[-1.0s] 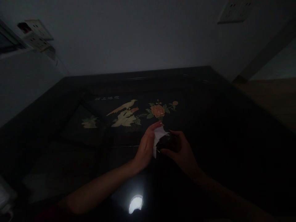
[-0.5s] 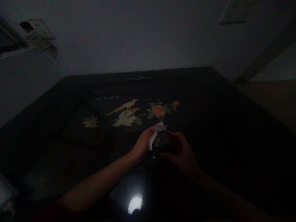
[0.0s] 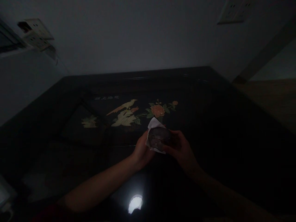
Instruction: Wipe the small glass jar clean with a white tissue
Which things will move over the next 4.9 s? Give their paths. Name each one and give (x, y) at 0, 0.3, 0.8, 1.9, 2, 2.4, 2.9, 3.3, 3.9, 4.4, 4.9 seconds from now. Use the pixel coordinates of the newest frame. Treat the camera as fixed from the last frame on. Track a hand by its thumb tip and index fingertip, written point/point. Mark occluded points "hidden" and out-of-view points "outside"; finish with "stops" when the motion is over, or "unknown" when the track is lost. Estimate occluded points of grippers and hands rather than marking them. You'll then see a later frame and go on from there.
small glass jar: (161, 139) (165, 137) (167, 141) (160, 136) (161, 136) (161, 132) (164, 135) (164, 136) (165, 143) (163, 139) (161, 139)
white tissue: (154, 129) (154, 133) (161, 135) (155, 133) (156, 133) (156, 137) (157, 136) (153, 129) (161, 135) (158, 139) (155, 127)
left hand: (155, 128)/(163, 128) (151, 129)/(159, 128) (160, 137)/(164, 123) (155, 128)/(166, 129) (155, 128)/(166, 129) (152, 126)/(163, 126) (153, 130)/(155, 122) (148, 124)/(158, 121) (158, 136)/(164, 124) (156, 131)/(165, 125) (154, 122)/(163, 123)
right hand: (162, 146)/(169, 134) (162, 144)/(171, 133) (161, 145)/(168, 138) (168, 138)/(164, 131) (169, 137)/(166, 130) (171, 131)/(172, 130) (163, 141)/(166, 130) (169, 136)/(166, 131) (163, 142)/(161, 139) (163, 144)/(163, 139) (167, 141)/(163, 137)

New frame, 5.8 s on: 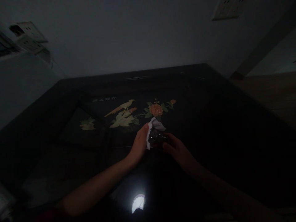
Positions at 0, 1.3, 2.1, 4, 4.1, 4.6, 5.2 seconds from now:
small glass jar: (158, 139) (158, 139) (162, 142) (155, 145) (155, 144) (161, 142) (158, 139)
white tissue: (153, 128) (151, 127) (154, 137) hidden (154, 130) (153, 135) (148, 130)
right hand: (161, 143)/(159, 135) (163, 144)/(162, 135) (158, 152)/(164, 137) (159, 156)/(160, 138) (160, 154)/(161, 138) (160, 151)/(164, 136) (161, 150)/(157, 135)

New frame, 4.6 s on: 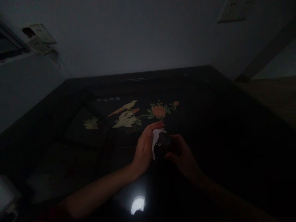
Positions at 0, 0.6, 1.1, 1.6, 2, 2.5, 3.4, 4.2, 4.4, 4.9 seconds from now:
small glass jar: (164, 145) (161, 142) (162, 142) (162, 142) (160, 140) (164, 141) (162, 141) (163, 144) (157, 147) (161, 140)
white tissue: (156, 138) (151, 132) (152, 133) (153, 131) (155, 130) (157, 137) (154, 132) (155, 136) (156, 134) (154, 132)
left hand: (151, 130)/(163, 126) (151, 128)/(162, 127) (151, 128)/(161, 126) (152, 127)/(163, 126) (157, 128)/(166, 129) (156, 131)/(162, 124) (155, 127)/(164, 128) (158, 128)/(167, 131) (159, 132)/(163, 136) (155, 128)/(162, 130)
right hand: (162, 153)/(167, 139) (164, 153)/(160, 137) (165, 148)/(161, 137) (163, 149)/(161, 138) (166, 147)/(160, 137) (163, 146)/(164, 139) (164, 148)/(163, 138) (160, 155)/(163, 139) (162, 158)/(160, 138) (163, 147)/(163, 136)

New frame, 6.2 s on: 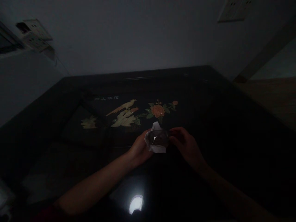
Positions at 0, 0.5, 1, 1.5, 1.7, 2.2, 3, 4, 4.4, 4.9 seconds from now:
small glass jar: (159, 138) (160, 139) (162, 138) (163, 138) (162, 140) (163, 141) (166, 145) (167, 146) (162, 144) (159, 140)
white tissue: (155, 134) (153, 133) (153, 136) (153, 135) (153, 135) (153, 134) (166, 142) (162, 141) (153, 137) (153, 132)
left hand: (156, 130)/(161, 132) (156, 128)/(160, 125) (153, 126)/(160, 122) (150, 125)/(160, 124) (151, 126)/(159, 126) (151, 126)/(158, 126) (163, 140)/(168, 128) (159, 135)/(166, 128) (155, 128)/(164, 128) (156, 127)/(163, 130)
right hand: (168, 135)/(169, 132) (163, 142)/(164, 133) (165, 139)/(164, 133) (170, 136)/(159, 138) (168, 138)/(158, 137) (165, 140)/(159, 140) (160, 149)/(162, 138) (160, 151)/(164, 140) (159, 155)/(163, 141) (164, 145)/(160, 137)

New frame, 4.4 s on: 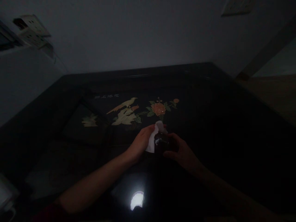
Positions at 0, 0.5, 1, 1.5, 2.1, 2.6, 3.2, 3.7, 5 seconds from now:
small glass jar: (163, 142) (160, 138) (164, 138) (161, 141) (162, 135) (162, 137) (164, 139) (161, 139) (163, 142)
white tissue: (154, 135) (154, 130) (156, 130) (157, 128) (156, 133) (154, 130) stops
left hand: (156, 126)/(166, 126) (157, 125)/(164, 129) (153, 126)/(161, 124) (151, 125)/(159, 127) (156, 127)/(162, 129) (154, 124)/(160, 129) (155, 127)/(162, 123) (153, 125)/(158, 127) (155, 124)/(163, 126)
right hand: (160, 153)/(164, 139) (166, 143)/(161, 135) (164, 143)/(164, 135) (164, 145)/(163, 137) (165, 141)/(166, 132) (166, 145)/(162, 135) (166, 144)/(159, 138) (164, 145)/(162, 134) (164, 147)/(162, 136)

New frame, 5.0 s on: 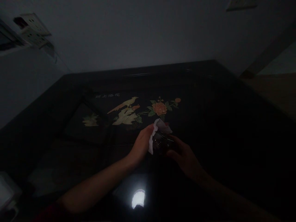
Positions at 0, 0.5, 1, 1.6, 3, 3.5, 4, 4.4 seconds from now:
white tissue: (156, 131) (155, 128) (165, 138) (156, 130) (154, 130) (155, 126) (167, 139) (155, 132)
left hand: (156, 125)/(164, 127) (153, 126)/(160, 129) (160, 136)/(169, 130) (155, 126)/(163, 130) (152, 125)/(163, 123) (153, 125)/(160, 130) (161, 140)/(169, 128) (154, 127)/(163, 125)

